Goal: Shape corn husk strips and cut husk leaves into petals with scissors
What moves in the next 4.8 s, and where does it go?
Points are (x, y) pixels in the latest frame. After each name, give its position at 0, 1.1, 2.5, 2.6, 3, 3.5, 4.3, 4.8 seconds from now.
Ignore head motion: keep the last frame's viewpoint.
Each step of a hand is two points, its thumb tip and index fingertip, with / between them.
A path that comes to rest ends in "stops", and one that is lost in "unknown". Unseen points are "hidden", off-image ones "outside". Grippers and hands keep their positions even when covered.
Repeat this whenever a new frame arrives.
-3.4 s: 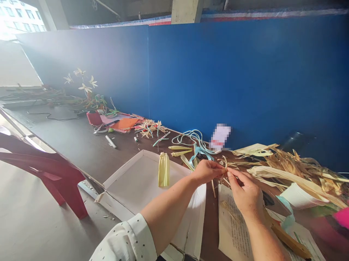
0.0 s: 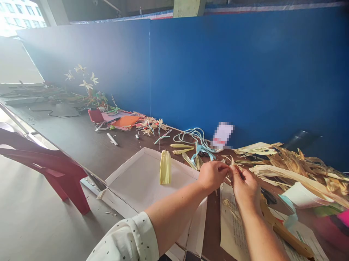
small corn husk flower: (232, 165) (240, 166) stops
left hand: (228, 169)/(231, 169) (238, 174)/(233, 176) (236, 175)/(233, 176) (234, 176)/(233, 176) (231, 176)/(233, 177) stops
right hand: (232, 165)/(230, 169) (239, 166)/(240, 171) (237, 166)/(236, 168) (237, 166)/(236, 167) (238, 167)/(236, 169) (238, 167)/(236, 168) (238, 167)/(235, 167) (238, 167)/(237, 169)

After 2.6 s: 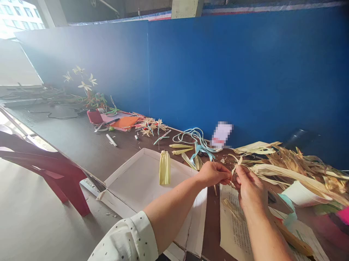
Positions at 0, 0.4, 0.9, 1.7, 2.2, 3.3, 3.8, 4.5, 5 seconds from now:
small corn husk flower: (238, 165) (236, 166) (236, 166) (236, 165) (237, 165) (247, 167) (239, 167) stops
left hand: (233, 175)/(232, 176) (230, 176)/(232, 176) (230, 176)/(232, 177) (231, 176)/(233, 176) (230, 175)/(233, 175) (226, 169)/(227, 164) (224, 156)/(226, 143) (220, 149)/(226, 139) (217, 149)/(225, 140)
right hand: (236, 166)/(235, 166) (237, 167)/(235, 168) (237, 166)/(236, 167) (237, 167)/(234, 166) (237, 166)/(236, 169) (248, 168)/(243, 170) (239, 168)/(235, 172) stops

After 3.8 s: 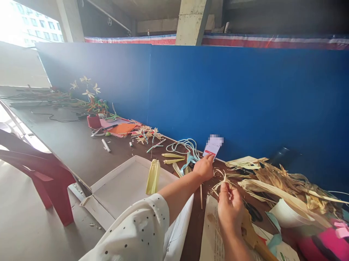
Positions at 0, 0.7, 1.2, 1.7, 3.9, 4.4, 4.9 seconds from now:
small corn husk flower: (224, 181) (222, 180) (222, 180) (221, 180) (218, 179) stops
left hand: (212, 168)/(215, 155) (210, 161)/(217, 152) (208, 161)/(216, 152) (207, 159)/(211, 149) (215, 184)/(216, 186) stops

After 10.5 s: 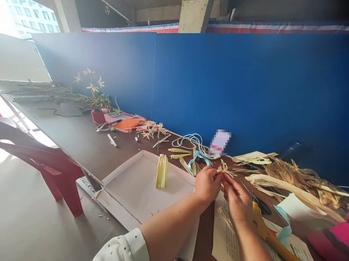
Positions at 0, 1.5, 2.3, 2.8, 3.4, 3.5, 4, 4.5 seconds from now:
left hand: (221, 174)/(224, 176) (223, 175)/(224, 177) (228, 173)/(220, 175) (225, 169)/(217, 174) (222, 168)/(220, 172) (222, 168)/(222, 173) (225, 171)/(220, 173) (221, 167)/(219, 173)

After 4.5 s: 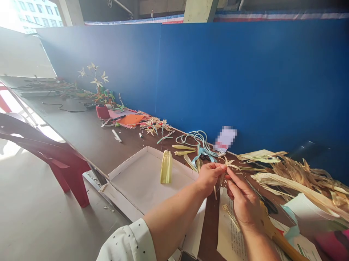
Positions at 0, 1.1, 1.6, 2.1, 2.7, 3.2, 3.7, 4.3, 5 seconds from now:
left hand: (228, 164)/(226, 170) (232, 168)/(230, 175) (232, 168)/(230, 175) (230, 166)/(228, 171) (232, 169)/(231, 173) (233, 168)/(232, 172) (235, 171)/(233, 173) (230, 170)/(229, 173) (226, 170)/(226, 174)

